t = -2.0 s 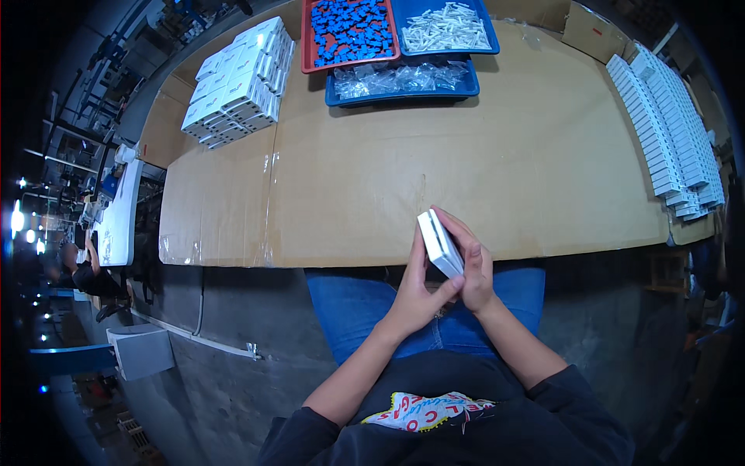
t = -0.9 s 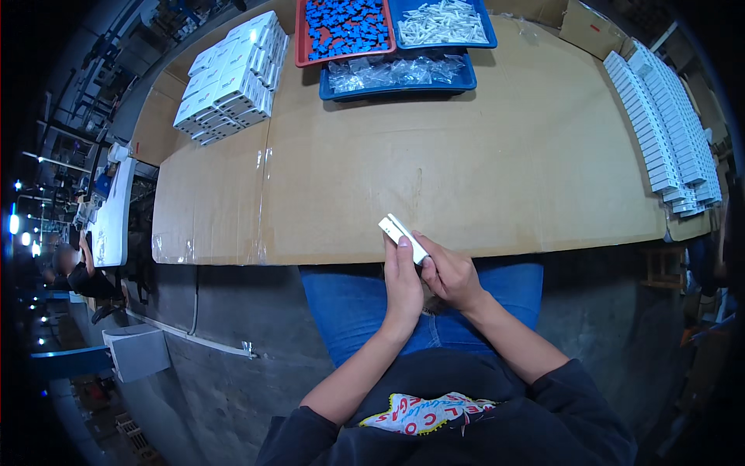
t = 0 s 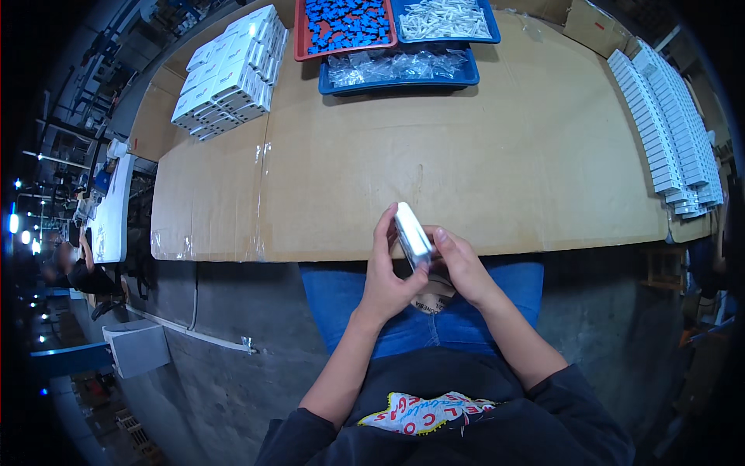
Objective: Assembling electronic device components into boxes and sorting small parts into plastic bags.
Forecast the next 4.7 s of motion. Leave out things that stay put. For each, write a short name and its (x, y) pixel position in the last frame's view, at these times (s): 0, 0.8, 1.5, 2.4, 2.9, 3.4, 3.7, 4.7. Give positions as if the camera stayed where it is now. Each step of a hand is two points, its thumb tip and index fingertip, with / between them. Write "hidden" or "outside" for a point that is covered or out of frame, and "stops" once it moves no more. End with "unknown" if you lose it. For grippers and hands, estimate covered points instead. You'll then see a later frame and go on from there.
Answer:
white square device base: (410, 238) (392, 237) (390, 253) (401, 257) (401, 266) (405, 249) (413, 249) (395, 245)
white square device cover: (417, 234) (401, 234) (403, 251) (409, 254) (408, 263) (414, 246) (426, 248) (408, 241)
left hand: (423, 261)/(387, 207) (386, 244)/(385, 207) (382, 273)/(387, 211) (424, 274)/(395, 217) (401, 286)/(399, 232) (419, 282)/(386, 219) (402, 236)/(427, 230) (400, 235)/(401, 220)
right hand: (426, 239)/(414, 231) (407, 262)/(412, 225) (429, 233)/(409, 230) (409, 253)/(409, 229) (408, 271)/(409, 237) (427, 252)/(411, 227) (416, 289)/(428, 220) (433, 251)/(421, 220)

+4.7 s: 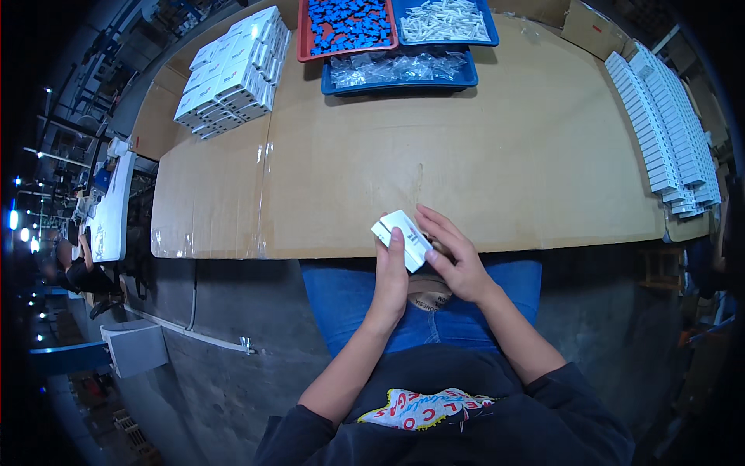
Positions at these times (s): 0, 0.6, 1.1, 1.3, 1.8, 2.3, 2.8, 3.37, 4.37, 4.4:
white square device base: (393, 242) (395, 237) (395, 239) (383, 234) (401, 234) (391, 237) (387, 245) (396, 253) (409, 269) (409, 270)
white square device cover: (406, 238) (405, 232) (406, 235) (393, 229) (408, 230) (400, 237) (402, 240) (408, 250) (417, 263) (416, 263)
left hand: (399, 232)/(399, 218) (398, 228)/(397, 215) (396, 233)/(405, 223) (395, 232)/(386, 208) (390, 237)/(384, 196) (378, 252)/(384, 194) (372, 251)/(389, 203) (380, 267)/(394, 202) (414, 297)/(404, 234) (412, 298)/(403, 234)
right hand: (431, 247)/(419, 217) (423, 256)/(417, 229) (424, 255)/(417, 230) (420, 252)/(408, 228) (409, 255)/(412, 222) (400, 272)/(410, 231) (407, 268)/(412, 235) (434, 234)/(405, 236) (419, 275)/(412, 244) (419, 275)/(412, 243)

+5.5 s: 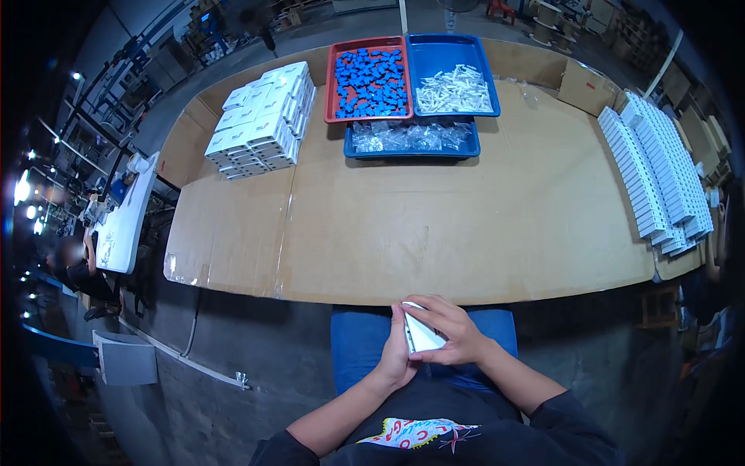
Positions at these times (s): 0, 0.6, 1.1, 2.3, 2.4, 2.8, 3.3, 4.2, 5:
white square device base: (414, 333) (389, 257) (391, 235) (389, 227) stops
white square device cover: (425, 331) (450, 253) (446, 228) stops
small clear plastic bag: hidden hidden hidden (434, 210) (421, 253) (415, 273) (421, 264) (424, 267) (407, 275)
left hand: (390, 305)/(427, 302) (380, 262)/(372, 244) (410, 271)/(405, 245) (382, 246)/(384, 237) (393, 244)/(403, 242) (402, 253)/(396, 263) (427, 287)/(418, 278) (422, 278)/(421, 280) (397, 270)/(408, 279)
right hand: (413, 356)/(407, 308) (439, 273)/(458, 258) (435, 260)/(445, 238) (440, 210)/(435, 202) (438, 243)/(430, 230) (433, 272)/(432, 255) (426, 274)/(426, 271) (425, 271)/(424, 270) (424, 284)/(417, 276)

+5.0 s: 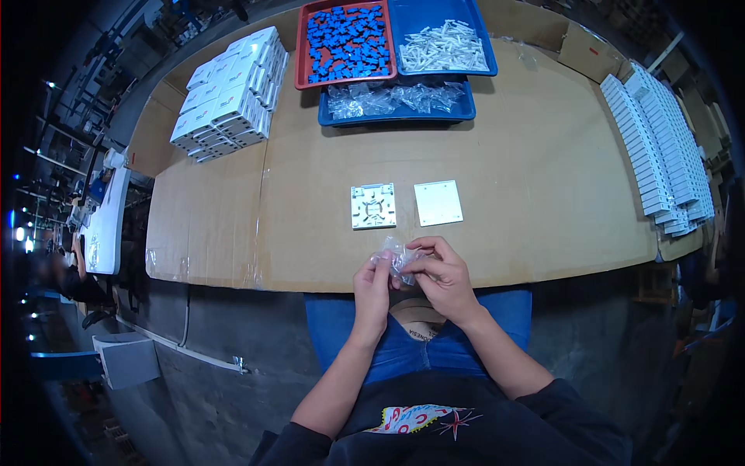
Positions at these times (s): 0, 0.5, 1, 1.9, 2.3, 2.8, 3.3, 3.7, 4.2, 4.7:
small clear plastic bag: (396, 259) (402, 257) (406, 271) (406, 276) (394, 256) (392, 265) (390, 276) (391, 274) (389, 266) (394, 258)
small metal screw: hidden hidden hidden hidden hidden hidden hidden (451, 26) (467, 25) (459, 139)
left hand: (384, 254)/(397, 263) (388, 255)/(381, 240) (422, 291)/(410, 253) (423, 278)/(422, 262) (380, 239)/(409, 235) (373, 246)/(410, 249) (371, 256)/(416, 265) (373, 253)/(417, 263) (370, 245)/(411, 252) (375, 235)/(415, 240)
right hand: (416, 268)/(407, 261) (421, 258)/(409, 251) (417, 269)/(415, 261) (424, 268)/(411, 269) (438, 171)/(434, 173) (460, 44)/(459, 43) (455, 32)/(456, 29) (453, 33)/(454, 31) (471, 26)/(472, 26) (462, 136)/(462, 131)

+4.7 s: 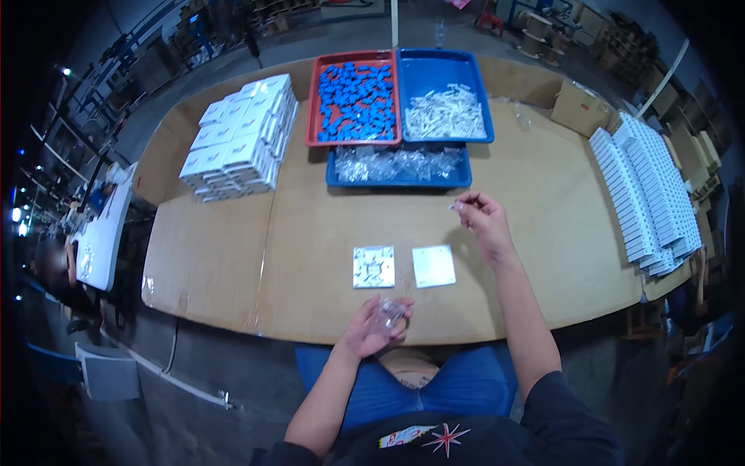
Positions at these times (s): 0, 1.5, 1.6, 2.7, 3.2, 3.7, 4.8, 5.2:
small metal screw: (453, 207) hidden hidden (382, 338) (387, 338) (386, 336) (385, 333) hidden
white plastic wall anchor: hidden hidden hidden hidden (452, 88) (440, 79) (409, 302) (396, 319)
left hand: (372, 295)/(408, 300) (376, 304)/(403, 303) (377, 304)/(405, 304) (375, 297)/(419, 305) (386, 305)/(421, 314) (385, 303)/(421, 311) (383, 296)/(412, 307) (385, 296)/(408, 303)
right hand: (456, 205)/(456, 200) (376, 310)/(382, 318) (377, 308)/(383, 315) (459, 112)/(458, 109) (453, 88)/(451, 83) (440, 81)/(440, 78) (414, 305)/(413, 301) (401, 310)/(396, 310)

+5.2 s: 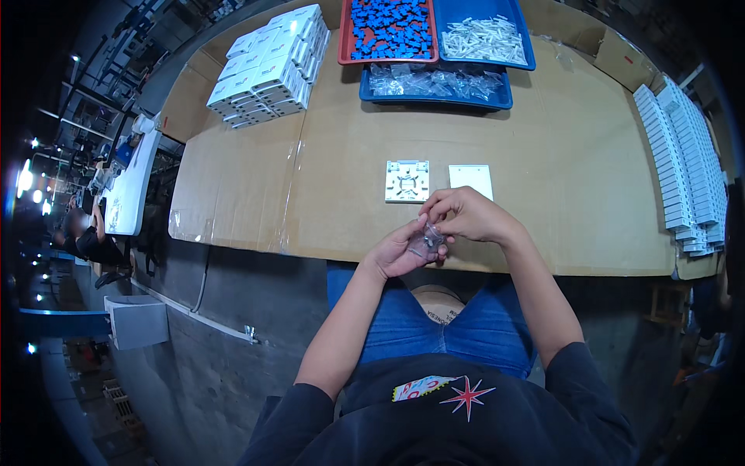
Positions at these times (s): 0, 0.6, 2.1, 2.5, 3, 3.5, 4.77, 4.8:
white plastic wall anchor: (430, 238) (419, 253) (422, 254) (425, 255) (425, 254) (421, 245) stops
white plastic wall anchor: hidden hidden hidden (466, 29) (478, 7) (476, 124) (429, 223) (428, 223)
left hand: (419, 213)/(443, 223) (415, 218)/(441, 224) (413, 209)/(455, 224) (418, 211)/(458, 227) (420, 212)/(459, 227) (414, 210)/(452, 217) (417, 213)/(444, 219) (417, 213)/(444, 219)
right hand: (435, 228)/(430, 228) (416, 229)/(421, 239) (489, 52)/(485, 47) (474, 35)/(468, 34) (477, 7)/(478, 8) (480, 126)/(477, 126) (437, 227)/(434, 228) (437, 227)/(434, 229)

